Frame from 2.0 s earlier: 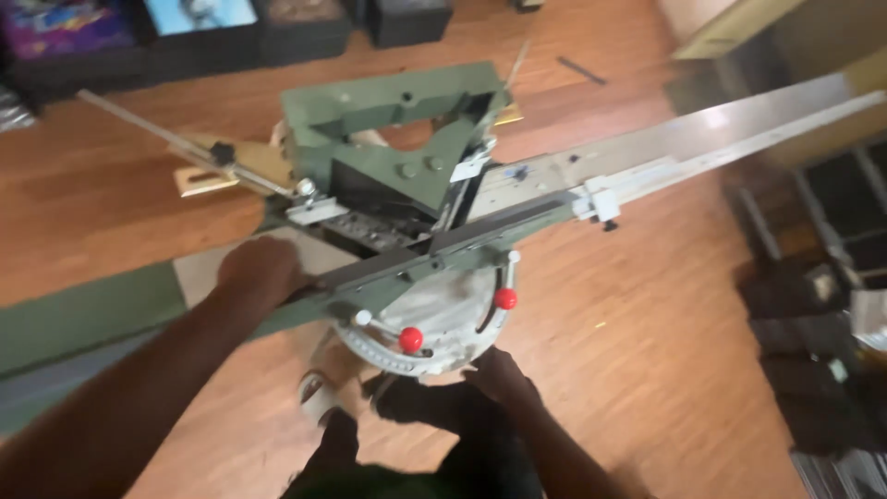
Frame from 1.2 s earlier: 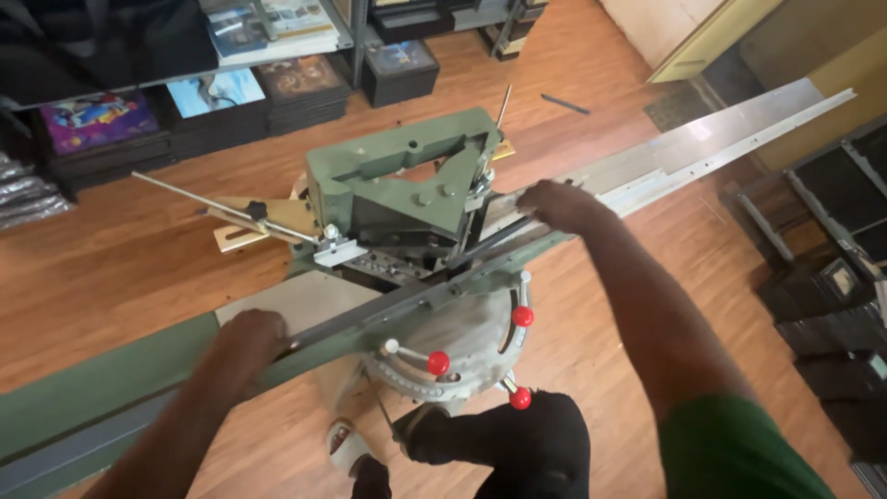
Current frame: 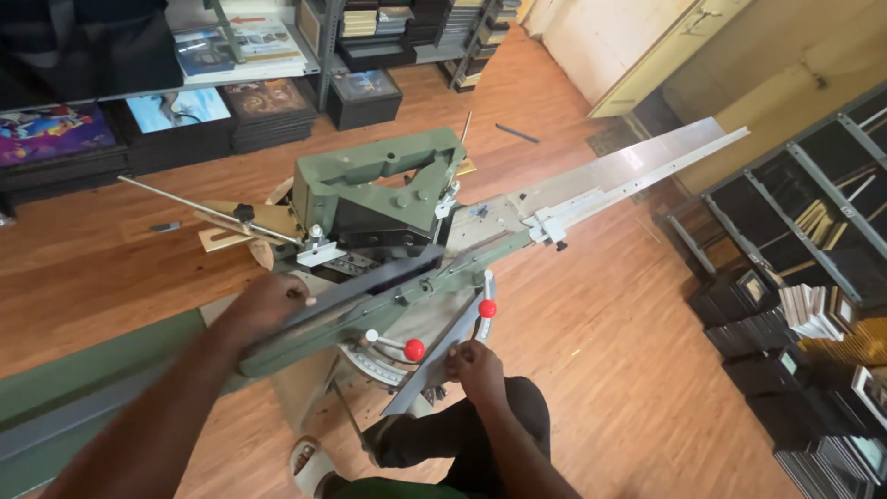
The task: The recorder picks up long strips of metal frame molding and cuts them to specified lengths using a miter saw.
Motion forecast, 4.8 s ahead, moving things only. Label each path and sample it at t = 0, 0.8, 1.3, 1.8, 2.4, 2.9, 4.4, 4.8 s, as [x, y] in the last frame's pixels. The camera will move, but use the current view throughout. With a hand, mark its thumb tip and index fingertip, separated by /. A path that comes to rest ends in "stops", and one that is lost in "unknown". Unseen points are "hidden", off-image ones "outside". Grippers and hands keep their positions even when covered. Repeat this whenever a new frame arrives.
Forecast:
long gray molding strip: [330, 298] [300, 326] [335, 314] [320, 318] [328, 324] [339, 311] stops
cutter lever with red knob: hidden hidden hidden [482, 392] [479, 397] [495, 359] [496, 366] [499, 366]
left hand: [312, 306]/[303, 302] [246, 348]/[243, 346] [299, 327]/[299, 323] [286, 334]/[275, 330] [296, 342]/[314, 322] [311, 323]/[334, 308] [316, 316]/[315, 314] [316, 314]/[316, 316]
right hand: [454, 353]/[452, 354] [448, 356]/[448, 356] [449, 352]/[450, 360] [483, 359]/[485, 359] [465, 380]/[469, 378] [470, 352]/[480, 353] [473, 355]/[482, 357] [475, 357]/[483, 360]

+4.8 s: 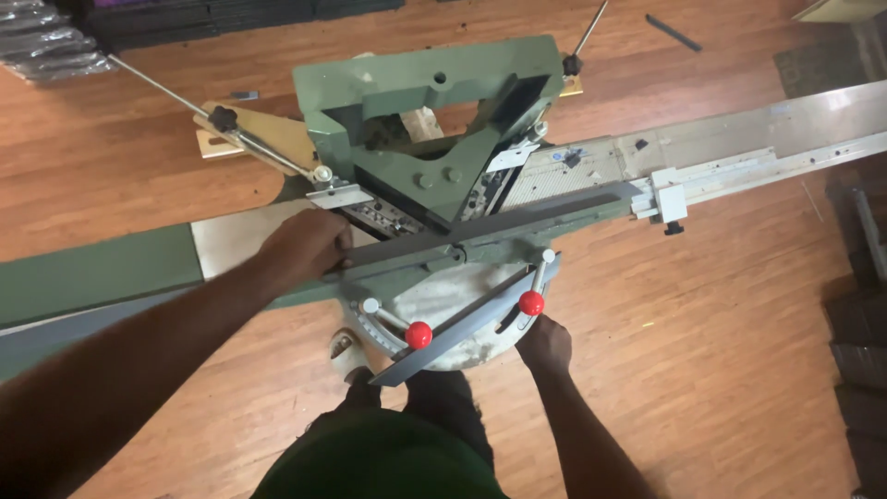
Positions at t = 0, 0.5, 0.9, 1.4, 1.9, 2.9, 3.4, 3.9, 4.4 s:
cutter lever with red knob: [543, 340] [550, 334] [561, 320] [500, 384] [553, 316] [551, 321] [563, 310] [534, 339] [561, 294]
right hand: [518, 326]/[527, 330] [522, 320]/[532, 322] [533, 309]/[545, 308] [487, 363]/[492, 357] [529, 306]/[535, 306] [526, 311]/[535, 314] [533, 305]/[542, 304] [513, 327]/[521, 325] [539, 289]/[544, 286]

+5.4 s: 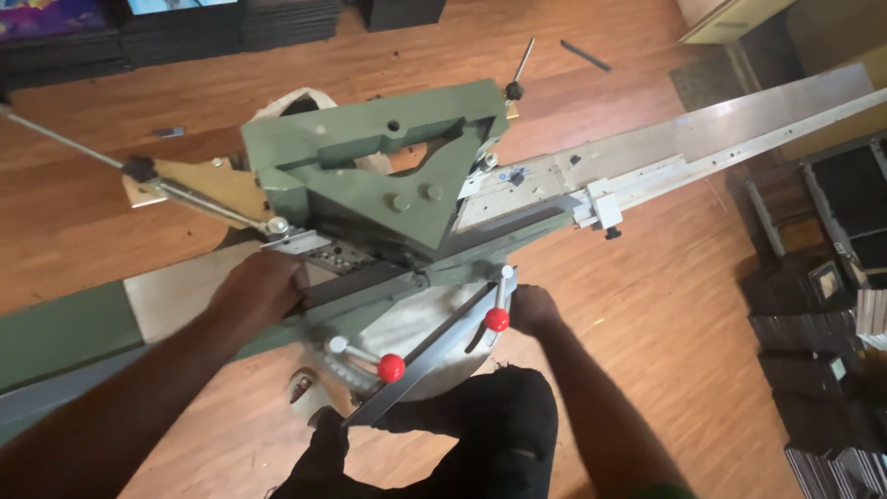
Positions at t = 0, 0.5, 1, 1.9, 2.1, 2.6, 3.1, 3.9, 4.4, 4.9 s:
long gray molding strip: [327, 291] [326, 291] [329, 291] [322, 295] [319, 296] [319, 297] [329, 293] [267, 302] [335, 283] [266, 307]
short mitered gray molding piece: hidden hidden hidden hidden hidden [500, 229] [500, 229] [495, 226] [588, 312] [442, 364]
cutter lever with red knob: [531, 308] [525, 310] [525, 310] [529, 310] [527, 311] [527, 306] [500, 377] stops
left hand: [298, 275]/[297, 283] [303, 287]/[301, 288] [302, 291]/[303, 291] [298, 297]/[284, 297] [299, 295]/[287, 295] [300, 297]/[282, 304] [309, 297]/[296, 294] [232, 313]/[234, 302] [307, 285]/[312, 283] [235, 316]/[225, 316]
right hand: [502, 314]/[508, 306] [499, 214]/[493, 208] [507, 220]/[492, 214] [508, 306]/[512, 302] [507, 305]/[510, 301] [508, 304]/[511, 300] [482, 358]/[485, 355] [517, 218]/[511, 212] [587, 320]/[587, 314] [465, 356]/[457, 365]

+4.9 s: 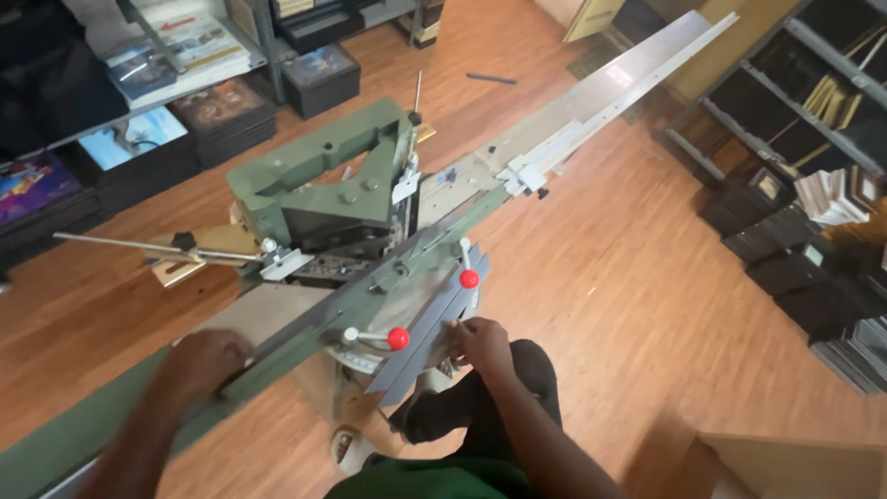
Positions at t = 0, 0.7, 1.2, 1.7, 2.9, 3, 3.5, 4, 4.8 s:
long gray molding strip: [280, 338] [284, 335] [305, 321] [297, 335] stops
cutter lever with red knob: [498, 333] [498, 333] [495, 338] [501, 331] [502, 320] [504, 311] [506, 316] [507, 307] [490, 362]
left hand: [256, 352]/[248, 355] [248, 356]/[247, 358] [278, 343]/[271, 340] [277, 351]/[266, 350] stops
right hand: [455, 323]/[453, 335] [504, 349]/[503, 361] [489, 343]/[497, 329] [483, 325]/[487, 328] [483, 318]/[490, 319] [485, 310]/[494, 312] [487, 316]/[493, 318] [486, 307]/[491, 307] [483, 308]/[493, 305]

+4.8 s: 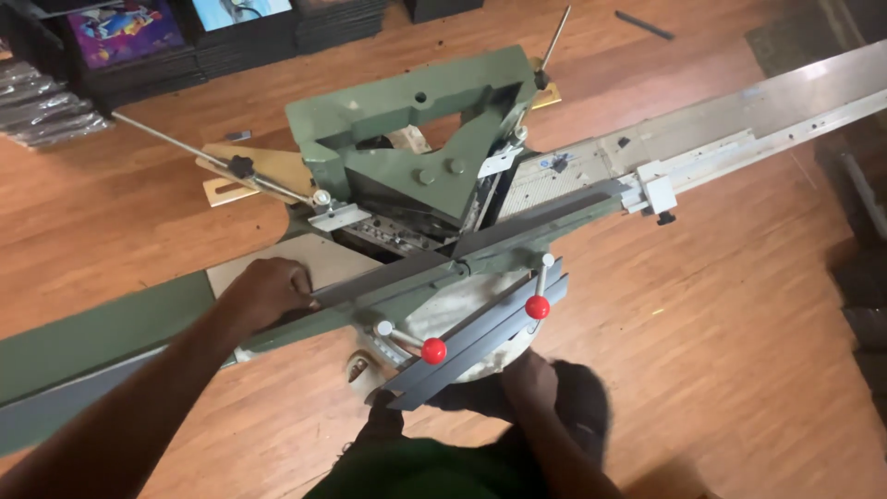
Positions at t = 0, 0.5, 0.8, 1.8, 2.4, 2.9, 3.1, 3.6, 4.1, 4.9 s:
long gray molding strip: [337, 294] [328, 294] [332, 294] [325, 291] [333, 288] [312, 292] [316, 291] [391, 265] [360, 282] [349, 289]
short mitered gray molding piece: [538, 215] [538, 215] [538, 215] [529, 211] [532, 193] [531, 185] [562, 158] [654, 293] [484, 339] [476, 333]
cutter lever with red knob: [527, 377] [572, 297] [577, 299] [531, 377] [531, 377] [531, 377] [531, 377] [531, 377] [530, 380] [528, 385]
left hand: [314, 308]/[301, 299] [306, 310]/[292, 301] [309, 312]/[297, 305] [295, 302]/[292, 291] [304, 304]/[306, 287] [288, 309]/[288, 296] [288, 308]/[285, 292] [366, 269]/[373, 263] [328, 288]/[330, 283] [315, 300]/[309, 295]
right hand: [540, 314]/[551, 313] [539, 295]/[550, 292] [541, 295]/[553, 292] [556, 201]/[545, 182] [584, 205]/[565, 188] [553, 193]/[537, 165] [584, 165]/[572, 152] [635, 315]/[633, 320] [498, 348]/[498, 350] [530, 380]/[540, 371]

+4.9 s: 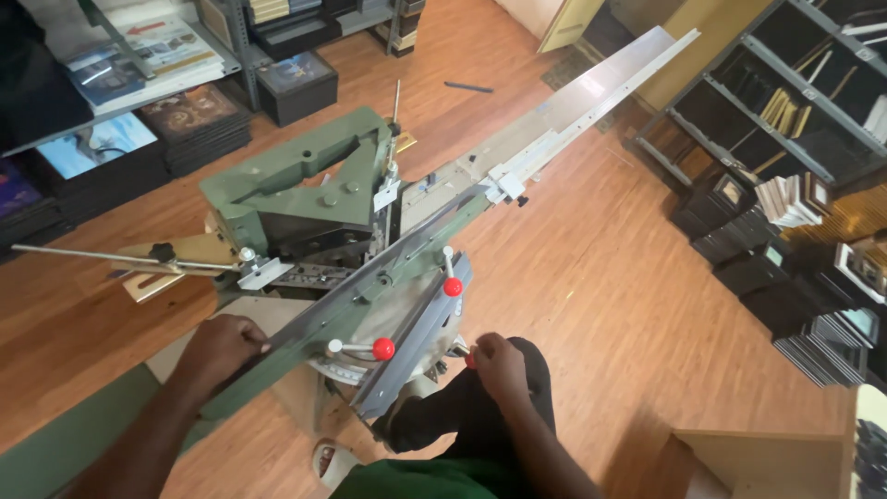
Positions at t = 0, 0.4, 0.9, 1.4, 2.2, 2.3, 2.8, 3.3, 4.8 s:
long gray molding strip: [294, 330] [296, 327] [289, 334] [290, 336] [289, 335] [291, 334] [290, 335] [290, 338] [278, 340]
cutter lever with red knob: [473, 359] [478, 355] [487, 330] [488, 319] [487, 326] [490, 306] [492, 297] [487, 321] [470, 345]
left hand: [265, 348]/[258, 347] [273, 348]/[269, 338] [269, 352]/[260, 345] [271, 353]/[262, 348] [268, 353]/[261, 350] [270, 353]/[262, 350] [272, 354]/[262, 351] [272, 355]/[264, 352] [245, 362]/[252, 352]
right hand: [471, 351]/[477, 342] [459, 350]/[469, 344] [469, 323]/[474, 326] [471, 318]/[472, 317] [469, 325]/[472, 324] [471, 309]/[477, 310] [474, 306]/[480, 306] [469, 320]/[473, 317] [463, 191]/[456, 189]

